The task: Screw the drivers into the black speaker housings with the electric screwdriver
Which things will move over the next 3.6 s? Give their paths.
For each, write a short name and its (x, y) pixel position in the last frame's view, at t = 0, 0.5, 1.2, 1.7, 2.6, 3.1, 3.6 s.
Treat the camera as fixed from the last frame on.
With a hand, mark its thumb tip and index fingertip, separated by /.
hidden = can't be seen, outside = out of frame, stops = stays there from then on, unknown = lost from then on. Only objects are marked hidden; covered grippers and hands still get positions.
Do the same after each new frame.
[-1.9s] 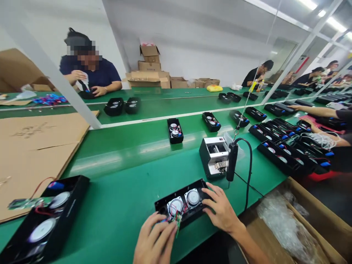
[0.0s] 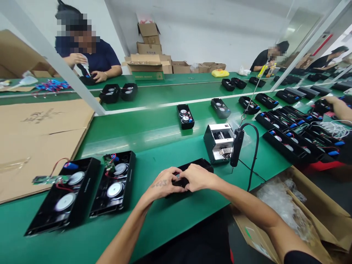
black speaker housing with two drivers: (188, 178) (189, 180) (189, 187) (191, 183) stops
black electric screwdriver: (237, 147) (237, 147) (247, 154) (237, 136) (231, 170) (221, 185) (243, 136)
left hand: (184, 188)/(179, 189) (182, 195)/(181, 194) (186, 201)/(183, 200) (187, 192)/(186, 195) stops
right hand: (186, 188)/(180, 183) (186, 191)/(179, 185) (235, 153)/(239, 151) (222, 142)/(229, 141) (209, 173)/(214, 165) (203, 179)/(208, 176) (224, 142)/(229, 141)

